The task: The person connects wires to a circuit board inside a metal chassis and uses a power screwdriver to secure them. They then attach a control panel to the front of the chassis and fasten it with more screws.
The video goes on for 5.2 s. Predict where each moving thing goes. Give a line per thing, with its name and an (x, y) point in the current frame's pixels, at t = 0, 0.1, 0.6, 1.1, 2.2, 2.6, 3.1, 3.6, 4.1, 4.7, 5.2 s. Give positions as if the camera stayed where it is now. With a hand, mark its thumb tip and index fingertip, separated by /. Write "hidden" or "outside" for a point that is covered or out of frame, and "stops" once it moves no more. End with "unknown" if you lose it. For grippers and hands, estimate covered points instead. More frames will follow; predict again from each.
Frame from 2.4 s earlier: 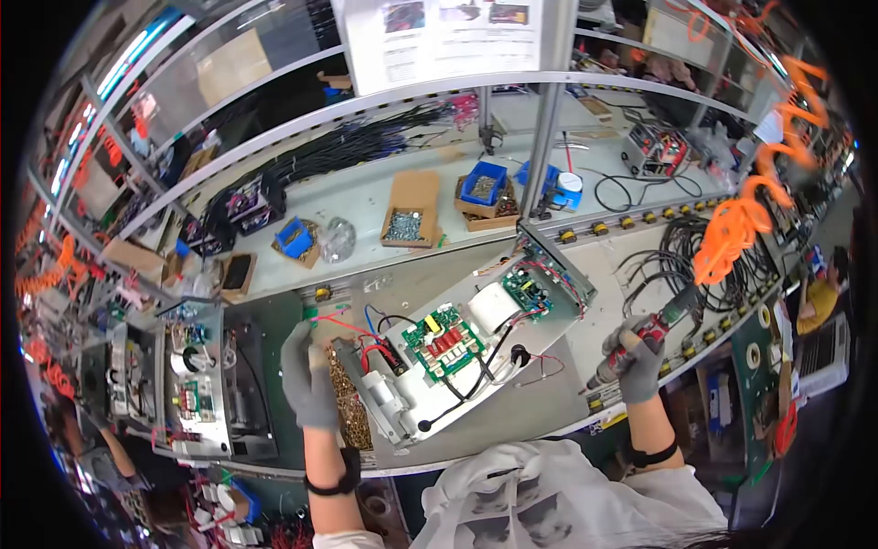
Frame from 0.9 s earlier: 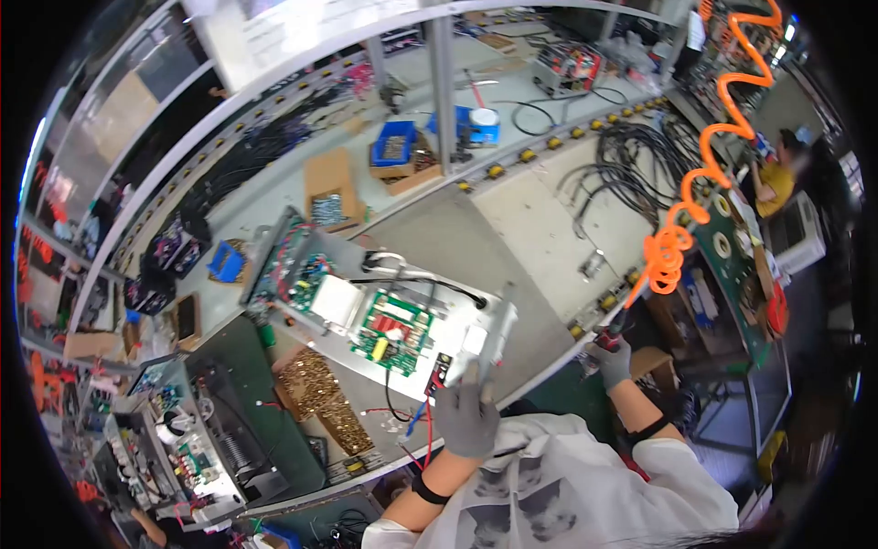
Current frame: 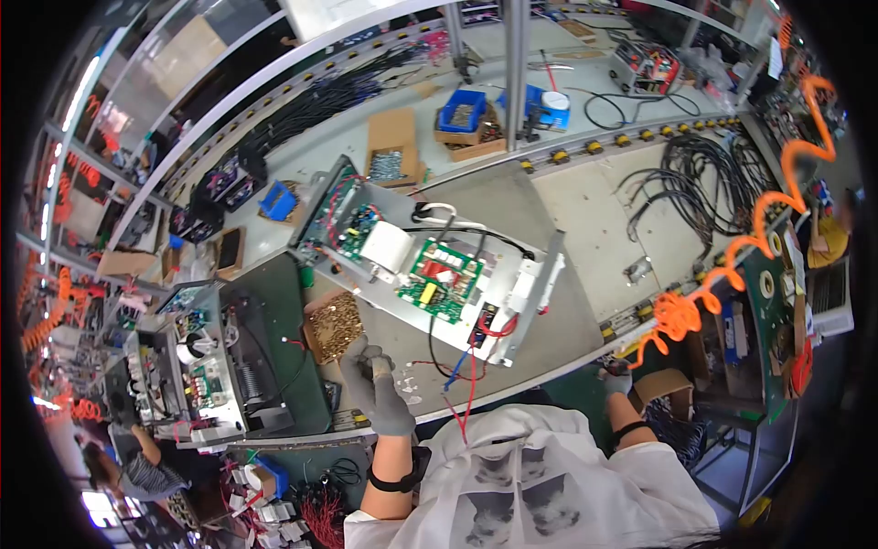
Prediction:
thick black lead: (432, 343) (432, 343) (418, 339) (410, 337) (426, 332) (428, 324) (392, 310) (398, 307) (410, 312) (418, 314) (420, 323)
left hand: (385, 365)/(369, 342) (376, 366)/(363, 346) (436, 295)/(434, 274) (446, 322)/(446, 311) (454, 326)/(446, 322) (445, 328)/(442, 319) (402, 302)/(404, 302) (410, 304)/(412, 302) (420, 305)/(417, 298) (427, 313)/(414, 299) (404, 321)/(395, 306)
right hand: (601, 370)/(614, 362) (598, 378)/(605, 374) (468, 286)/(468, 271) (447, 325)/(450, 317) (449, 327)/(458, 315) (448, 305)/(449, 295) (410, 296)/(407, 289) (405, 292)/(414, 289) (405, 298)/(415, 290) (407, 302)/(411, 292) (400, 293)/(400, 279)

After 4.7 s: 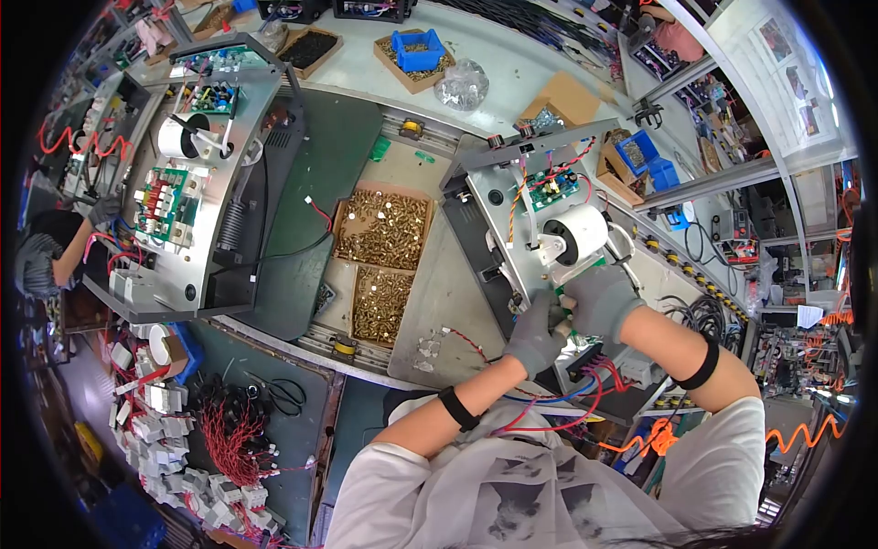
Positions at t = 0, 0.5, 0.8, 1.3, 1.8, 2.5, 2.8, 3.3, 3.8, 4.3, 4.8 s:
thick black lead: (562, 323) (551, 329) (535, 336) stops
thin red wire with connector: hidden hidden hidden hidden hidden (580, 242) (564, 287) (579, 264) (568, 253) (559, 269) hidden
orange and white wire bundle: (513, 217) (513, 217) (513, 217) (513, 217) (543, 180) (553, 191) (541, 194) (529, 191) (537, 192) (528, 201) (532, 210)
left hand: (565, 324)/(562, 302) (535, 314)/(536, 292) (505, 272)/(506, 266) (514, 268)/(514, 258) (553, 204)/(527, 188) (567, 211)/(565, 210) (547, 220)/(547, 221) (537, 222)/(536, 226) (541, 228)/(534, 214) (527, 243)/(514, 209) (473, 245)/(473, 231)
right hand: (573, 310)/(576, 299) (590, 305)/(589, 287) (677, 301)/(687, 286) (646, 347)/(646, 337) (666, 224)/(658, 197) (609, 278)/(605, 262) (613, 345)/(605, 331) (616, 291)/(609, 285) (564, 193)/(562, 185) (559, 223)/(551, 208) (558, 229)/(556, 220)

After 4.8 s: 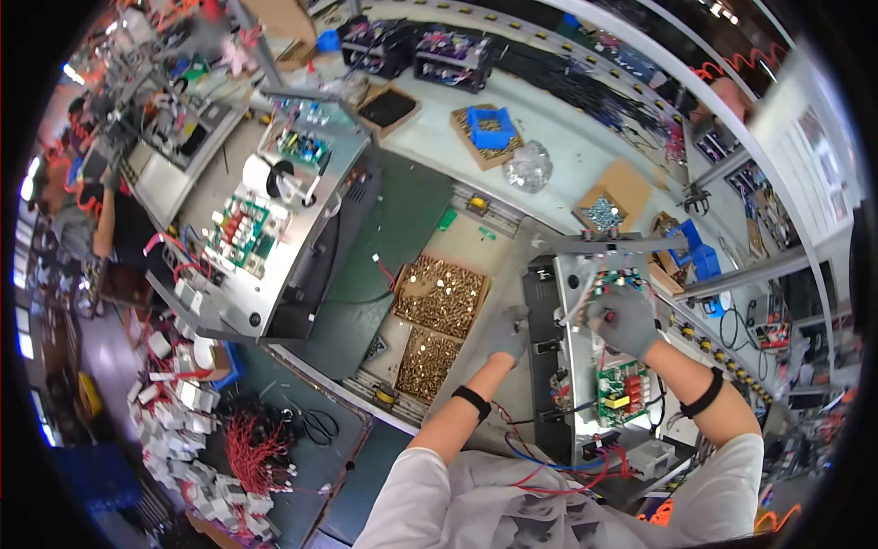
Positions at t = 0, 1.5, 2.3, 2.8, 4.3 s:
red lead with white plug: hidden (576, 315) (489, 300) (539, 319) (545, 324)
black cable with white plug: hidden (563, 278) (492, 263) hidden hidden
left hand: (521, 325)/(523, 311) (563, 299)/(567, 301) (460, 276)/(458, 271) (539, 295)/(539, 287) (561, 298)/(576, 291)

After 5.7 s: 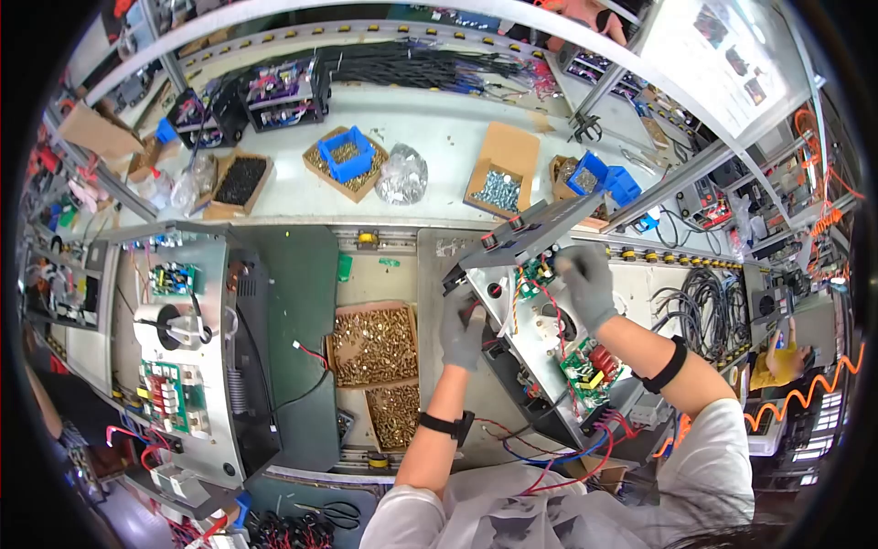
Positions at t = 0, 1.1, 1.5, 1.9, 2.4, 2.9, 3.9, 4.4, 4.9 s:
left hand: (483, 308)/(473, 289) (494, 302)/(486, 286) (503, 291)/(494, 286) (500, 282)/(485, 290) (498, 280)/(487, 285) (501, 277)/(487, 277) (502, 274)/(471, 251) (502, 279)/(473, 251) (469, 328)/(466, 313)
right hand: (567, 263)/(563, 259) (544, 248)/(551, 243) (543, 238)/(554, 229) (536, 240)/(550, 222) (538, 242)/(556, 223) (532, 243)/(549, 224) (530, 242)/(545, 223) (530, 241)/(541, 229) (551, 260)/(551, 241)

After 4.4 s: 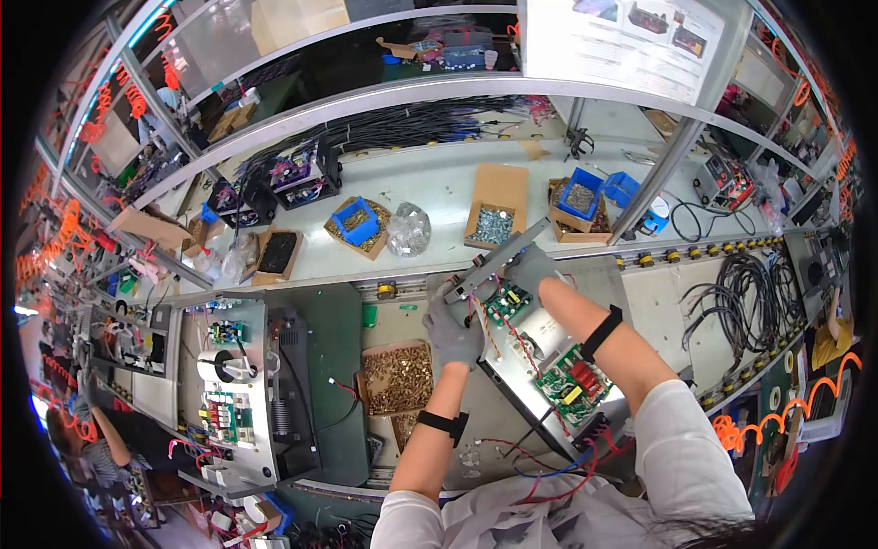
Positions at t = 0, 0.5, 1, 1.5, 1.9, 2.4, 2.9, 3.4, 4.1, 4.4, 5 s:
black cable with white plug: hidden hidden (481, 314) (433, 361) (436, 355) (462, 333) (465, 334) (463, 336) (462, 336) (461, 337) hidden
left hand: (471, 310)/(440, 290) (469, 356)/(467, 344) (503, 335)/(502, 322) (433, 373)/(433, 372) (422, 356)/(422, 349) (471, 334)/(475, 325) (474, 336)/(475, 323) (475, 335)/(476, 324) (473, 339)/(473, 322) (474, 336)/(468, 323) (480, 337)/(469, 324)
right hand: (499, 273)/(514, 259) (515, 287)/(517, 269) (528, 280)/(530, 266) (511, 288)/(522, 269) (514, 289)/(522, 270) (511, 289)/(523, 271) (511, 288)/(524, 269) (512, 287)/(522, 269) (510, 287)/(523, 270) (511, 288)/(524, 271) (508, 309)/(510, 305)

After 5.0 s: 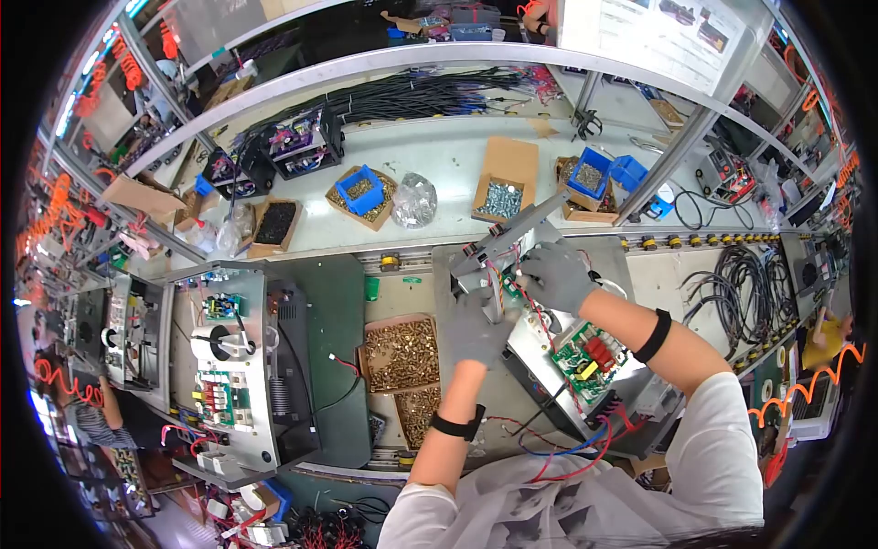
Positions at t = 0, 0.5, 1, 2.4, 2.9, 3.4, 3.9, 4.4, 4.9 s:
orange and white wire bundle: (495, 288) (470, 285) (463, 281) (483, 281) (479, 274) (481, 265) (487, 262) (480, 275) (478, 280)
left hand: (497, 309)/(485, 296) (449, 290)/(454, 297) (439, 286)/(448, 297) (500, 293)/(479, 287) (489, 265)/(477, 268) (503, 251)/(466, 249) (508, 249)/(476, 246) (496, 268)/(480, 270) (492, 273)/(467, 274)
right hand: (527, 281)/(529, 277) (501, 285)/(503, 287) (488, 294)/(500, 288) (525, 242)/(535, 232) (519, 249)/(532, 231) (515, 260)/(517, 245) (519, 259)/(524, 252) (517, 249)/(530, 234) (514, 254)/(526, 242)

